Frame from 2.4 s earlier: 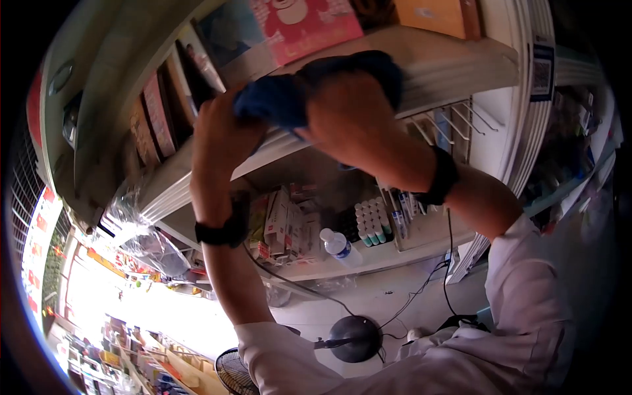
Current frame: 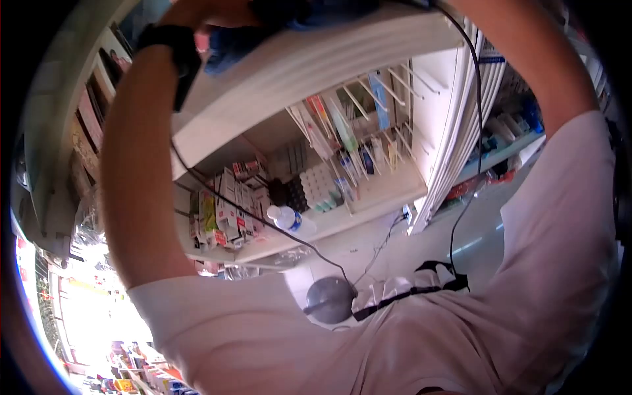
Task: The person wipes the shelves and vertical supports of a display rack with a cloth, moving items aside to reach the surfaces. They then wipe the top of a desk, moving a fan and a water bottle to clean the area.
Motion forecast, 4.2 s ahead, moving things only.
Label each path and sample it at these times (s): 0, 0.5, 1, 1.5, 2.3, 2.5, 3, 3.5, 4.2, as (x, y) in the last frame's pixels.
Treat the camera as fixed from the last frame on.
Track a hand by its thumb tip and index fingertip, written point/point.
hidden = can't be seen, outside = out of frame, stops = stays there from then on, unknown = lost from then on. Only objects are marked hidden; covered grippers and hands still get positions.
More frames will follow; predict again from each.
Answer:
blue cleaning cloth: hidden (222, 57) (248, 33) (169, 101) (149, 121) (144, 129) (190, 76) (206, 104) (318, 52)

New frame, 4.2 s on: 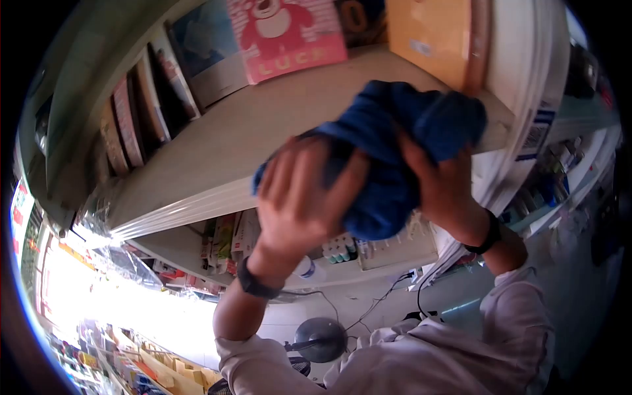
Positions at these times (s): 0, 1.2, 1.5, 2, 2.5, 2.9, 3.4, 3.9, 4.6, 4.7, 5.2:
blue cleaning cloth: (385, 148) (484, 240) (487, 230) (445, 278) (379, 279) (404, 272) (362, 282) (331, 284) (342, 282) (349, 280) (334, 282)
left hand: (345, 181)/(360, 150) (476, 250)/(482, 241) (483, 243)/(487, 232) (435, 287)/(436, 276) (371, 290)/(370, 281) (395, 285)/(395, 276) (358, 295)/(355, 284) (326, 298)/(322, 287) (334, 294)/(332, 283) (340, 294)/(338, 282) (327, 296)/(324, 284)
right hand: (404, 161)/(388, 130) (480, 248)/(493, 227) (481, 238)/(494, 218) (447, 287)/(448, 270) (389, 290)/(378, 280) (414, 283)/(406, 270) (376, 294)/(365, 281) (343, 296)/(331, 283) (350, 293)/(342, 282) (357, 292)/(350, 280) (342, 291)/(334, 281)

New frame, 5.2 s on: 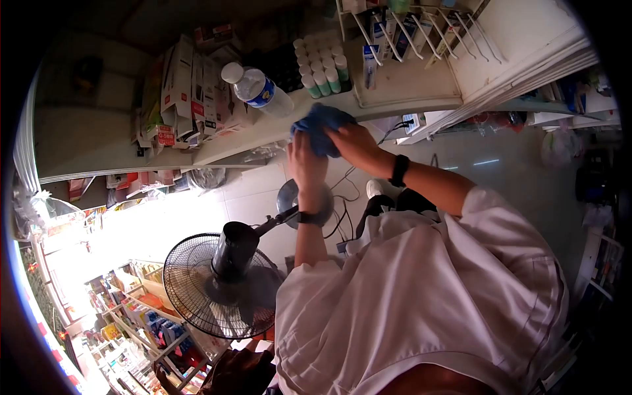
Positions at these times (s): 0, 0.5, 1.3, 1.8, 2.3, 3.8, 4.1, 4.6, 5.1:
blue cleaning cloth: (322, 126) (302, 132) (346, 131) (427, 118) (420, 126) (556, 81) (561, 90) (589, 78) (592, 77)
left hand: (314, 149)/(308, 131) (298, 150)/(289, 136) (346, 143)/(332, 128) (411, 133)/(414, 120) (413, 137)/(410, 124) (544, 91)/(552, 80) (551, 97)/(557, 89) (583, 88)/(591, 80) (583, 85)/(591, 77)
right hand: (336, 139)/(322, 124) (322, 145)/(305, 128) (358, 145)/(343, 130) (427, 127)/(423, 116) (424, 140)/(421, 122) (556, 86)/(565, 81) (556, 93)/(567, 87) unknown

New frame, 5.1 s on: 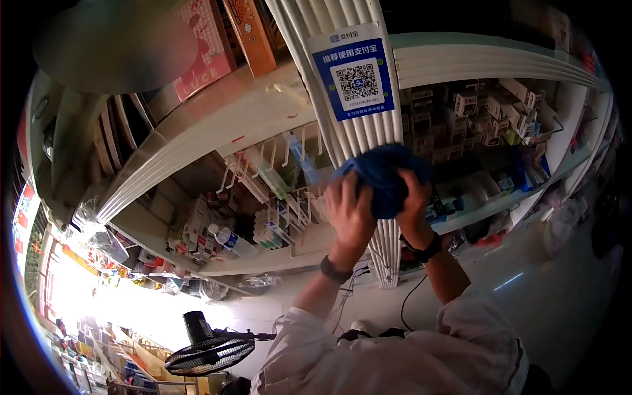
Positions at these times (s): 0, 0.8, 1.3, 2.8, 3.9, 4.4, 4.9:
blue cleaning cloth: (382, 177) (373, 199) (397, 218) (318, 264) (325, 267) (314, 270) (325, 268)
left hand: (366, 195)/(366, 181) (362, 213)/(355, 202) (386, 234)/(385, 219) (306, 275)/(307, 267) (314, 272)/(315, 267) (306, 276)/(305, 270) (315, 275)/(316, 268)
right hand: (381, 188)/(386, 169) (378, 199)/(376, 184) (396, 224)/(404, 210) (326, 269)/(322, 256) (335, 269)/(332, 259) (326, 272)/(320, 265) (334, 267)/(331, 260)

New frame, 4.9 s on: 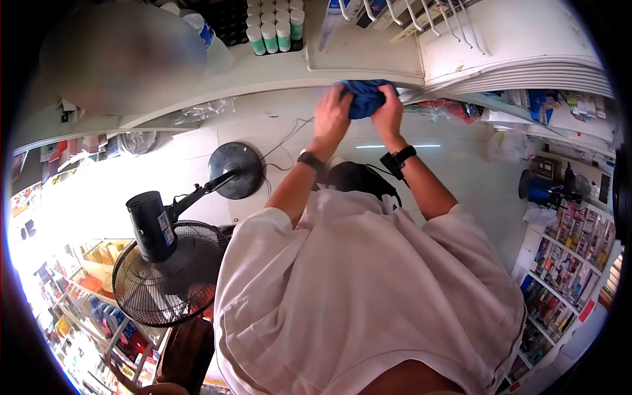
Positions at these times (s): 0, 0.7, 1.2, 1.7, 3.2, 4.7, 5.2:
blue cleaning cloth: (363, 97) (282, 91) (236, 96) (209, 103) (282, 100) (307, 136) (285, 102)
left hand: (346, 105)/(350, 95) (271, 111)/(268, 89) (229, 113)/(220, 99) (203, 120)/(193, 105) (264, 105)/(261, 100) (296, 144)/(296, 134) (278, 108)/(279, 99)
right hand: (373, 98)/(376, 87) (302, 110)/(286, 90) (260, 117)/(243, 96) (231, 118)/(216, 105) (295, 109)/(292, 93) (316, 144)/(311, 130) (292, 104)/(290, 101)

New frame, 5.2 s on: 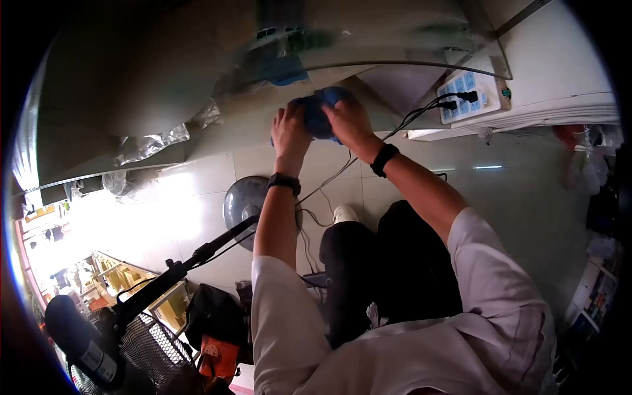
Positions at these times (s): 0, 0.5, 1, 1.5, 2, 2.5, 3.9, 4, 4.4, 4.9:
blue cleaning cloth: (317, 113) (296, 118) (321, 130) (316, 127) (288, 128) (270, 118) (195, 137) (193, 137) (224, 136) (234, 131)
left hand: (305, 124)/(305, 105) (282, 125)/(286, 109) (303, 138)/(311, 124) (301, 133)/(305, 120) (267, 134)/(275, 121) (252, 125)/(255, 110) (196, 133)/(191, 130) (197, 131)/(190, 129) (214, 141)/(208, 135) (227, 138)/(217, 128)
right hand: (332, 115)/(327, 110) (307, 121)/(305, 116) (330, 136)/(329, 133) (326, 130)/(327, 127) (294, 125)/(297, 123) (279, 114)/(278, 114) (207, 139)/(204, 136) (207, 140)/(205, 139) (238, 143)/(238, 140) (245, 135)/(240, 132)

